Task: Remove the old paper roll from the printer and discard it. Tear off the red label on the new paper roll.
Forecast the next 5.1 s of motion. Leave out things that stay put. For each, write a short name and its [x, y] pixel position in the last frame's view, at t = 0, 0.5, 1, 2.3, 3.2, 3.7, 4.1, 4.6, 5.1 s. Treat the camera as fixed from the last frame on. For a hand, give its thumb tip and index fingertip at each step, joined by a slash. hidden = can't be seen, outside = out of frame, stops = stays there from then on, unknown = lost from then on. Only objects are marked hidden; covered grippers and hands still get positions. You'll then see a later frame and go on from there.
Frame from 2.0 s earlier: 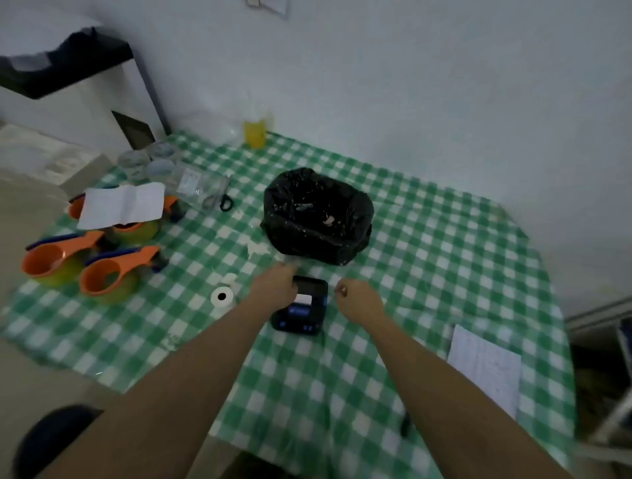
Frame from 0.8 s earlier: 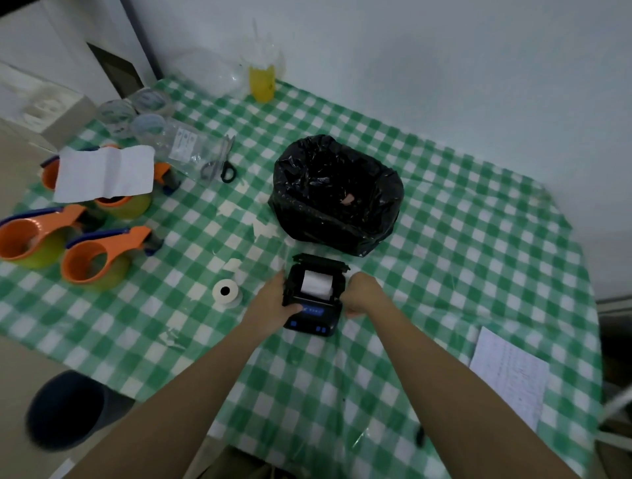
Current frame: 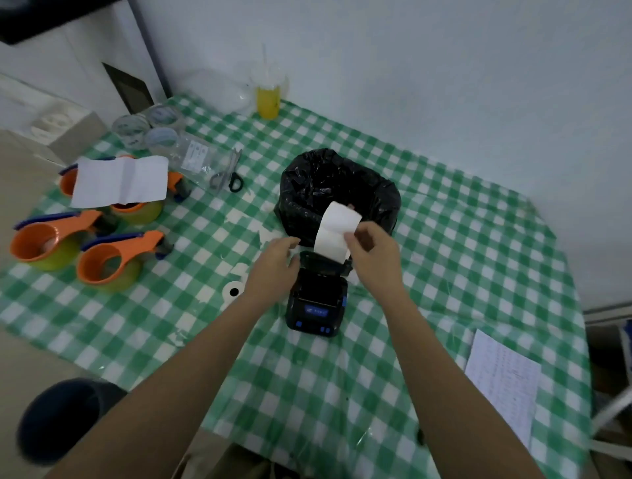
small used white paper roll: [337, 230] [330, 207] [337, 207] stops
full white paper roll: [234, 293] [235, 294] [237, 295] [325, 245] [336, 228] [332, 230] [333, 234] [334, 235] [335, 227]
red-bordered sticker label: hidden hidden hidden [326, 235] [340, 230] [337, 230] [336, 233] [339, 234] [343, 228]
left hand: [296, 253]/[297, 237] [274, 246]/[268, 230] [240, 304]/[237, 278] [314, 219]/[322, 225] [334, 214]/[334, 223] [333, 216]/[332, 222] [334, 220]/[331, 225] [338, 222]/[335, 225] [337, 219]/[334, 211]
right hand: [348, 233]/[349, 241] [338, 225]/[334, 208] [295, 277]/[284, 275] [328, 248]/[330, 229] [347, 226]/[346, 218] [344, 229]/[343, 224] [343, 230]/[337, 227] [344, 232]/[339, 228] [352, 228]/[348, 221]

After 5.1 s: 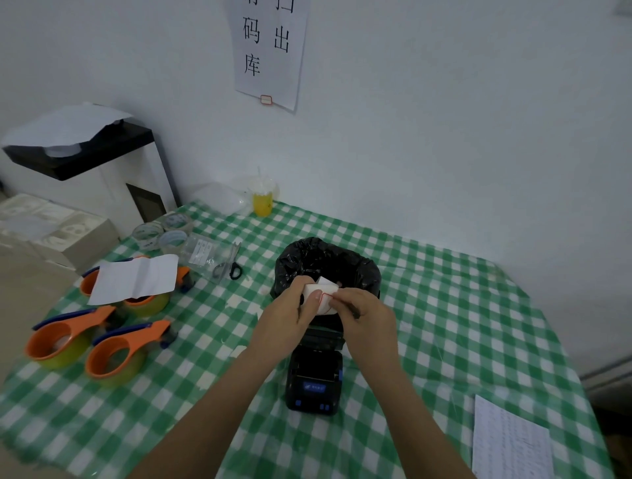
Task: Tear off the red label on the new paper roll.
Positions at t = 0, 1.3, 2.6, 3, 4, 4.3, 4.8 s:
full white paper roll: [320, 300] [323, 300] [326, 299] [322, 301] [323, 279] [316, 285] [316, 283]
red-bordered sticker label: [327, 301] [322, 303] [325, 301] [319, 305] [339, 269] [335, 282] [326, 283]
left hand: [320, 293]/[319, 288] [314, 281]/[322, 302] [316, 279]/[322, 300] [314, 277]/[324, 300] [316, 270]/[328, 269] [316, 271]/[328, 270] [323, 260]/[339, 271]
right hand: [334, 301]/[331, 295] [338, 299]/[337, 296] [337, 296]/[335, 296] [323, 308]/[337, 267] [322, 295]/[326, 280] [338, 284]/[343, 271] [330, 279]/[331, 271]

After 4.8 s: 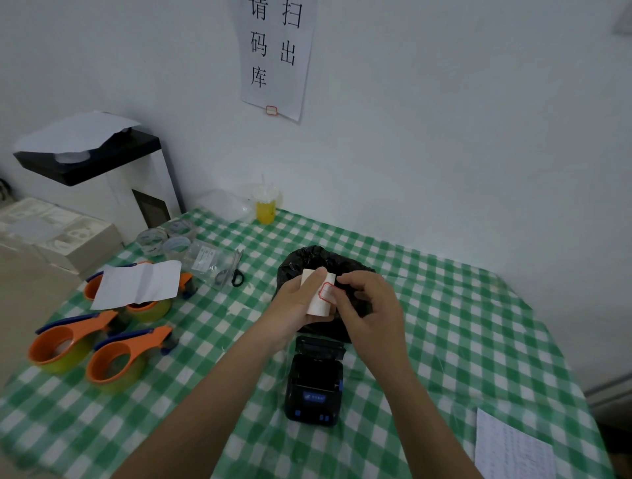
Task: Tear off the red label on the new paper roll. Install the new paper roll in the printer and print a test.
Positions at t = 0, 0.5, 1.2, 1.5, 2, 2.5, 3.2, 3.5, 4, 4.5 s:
full white paper roll: [318, 292] [320, 300] [323, 300] [322, 304] [324, 303] [323, 302] [303, 306] [294, 312] [289, 306] [291, 303]
red-bordered sticker label: [328, 292] [331, 298] [334, 297] [334, 302] [336, 303] [334, 304] [346, 292] [336, 289] [333, 293] [330, 296]
left hand: [325, 270]/[341, 281] [333, 268]/[343, 295] [337, 266]/[349, 293] [336, 270]/[347, 298] [339, 271]/[346, 295] [337, 273]/[344, 297] [313, 281]/[317, 301] [303, 288]/[306, 308] [297, 284]/[300, 301] [299, 282]/[302, 298]
right hand: [332, 288]/[333, 280] [333, 287]/[332, 285] [338, 287]/[337, 282] [335, 292]/[335, 288] [344, 289]/[341, 289] [348, 295]/[342, 294] [357, 290]/[352, 290] [345, 287]/[338, 288] [336, 293]/[340, 295] [329, 290]/[333, 291]

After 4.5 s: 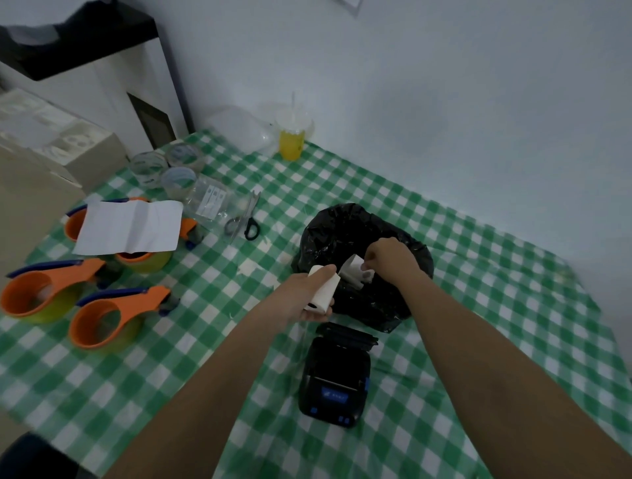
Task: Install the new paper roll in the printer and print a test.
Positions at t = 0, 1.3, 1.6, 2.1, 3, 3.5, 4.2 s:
full white paper roll: [321, 290] [367, 389] [373, 386] [369, 375] [339, 368] [342, 369] [341, 387]
red-bordered sticker label: [367, 276] [376, 288] stops
left hand: [336, 266]/[335, 283] [366, 351]/[371, 359] [371, 369]/[358, 340] [361, 381]/[360, 333] [323, 341]/[330, 316] [322, 337]/[335, 323] [313, 364]/[329, 349]
right hand: [367, 267]/[371, 269] [358, 384]/[363, 368] [368, 379]/[366, 360] [369, 363]/[369, 366] [348, 392]/[349, 385] [347, 399]/[344, 392] [343, 392]/[345, 392]

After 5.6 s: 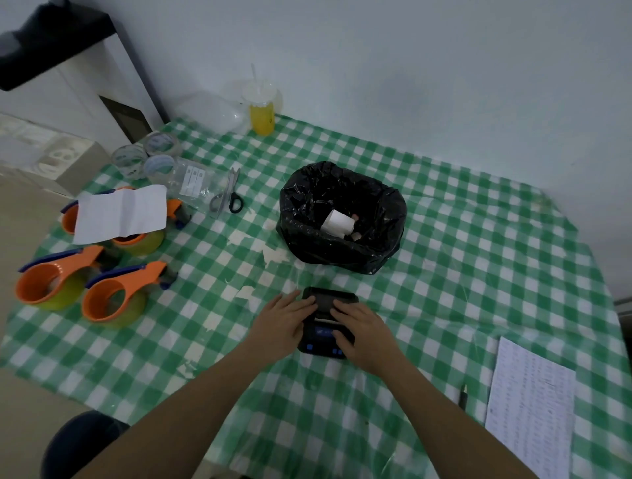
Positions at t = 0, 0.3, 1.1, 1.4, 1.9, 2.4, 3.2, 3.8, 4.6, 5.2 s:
left hand: [299, 325]/[313, 309] [307, 326]/[316, 299] [307, 344]/[301, 303] stops
right hand: [332, 331]/[333, 314] [335, 329]/[330, 307] [349, 340]/[357, 316] [349, 340]/[357, 318] [348, 340]/[358, 317] [349, 341]/[358, 317] [349, 341]/[357, 316] [349, 341]/[357, 318] [350, 341]/[357, 317] [345, 353]/[349, 328]

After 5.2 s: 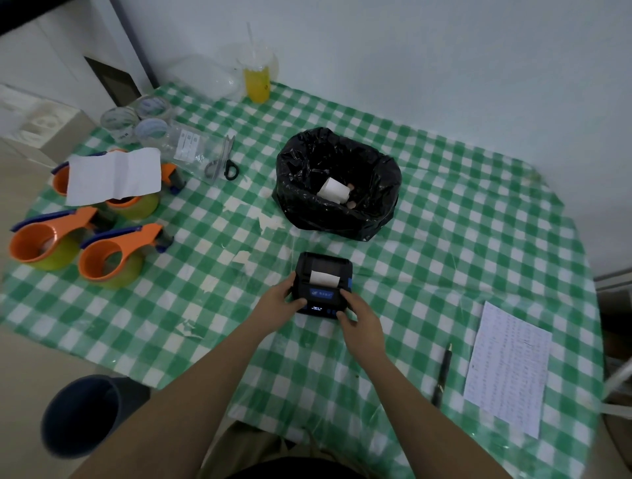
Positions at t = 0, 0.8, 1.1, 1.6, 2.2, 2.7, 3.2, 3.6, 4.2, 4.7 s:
left hand: [303, 301]/[296, 270] [297, 300]/[292, 281] stops

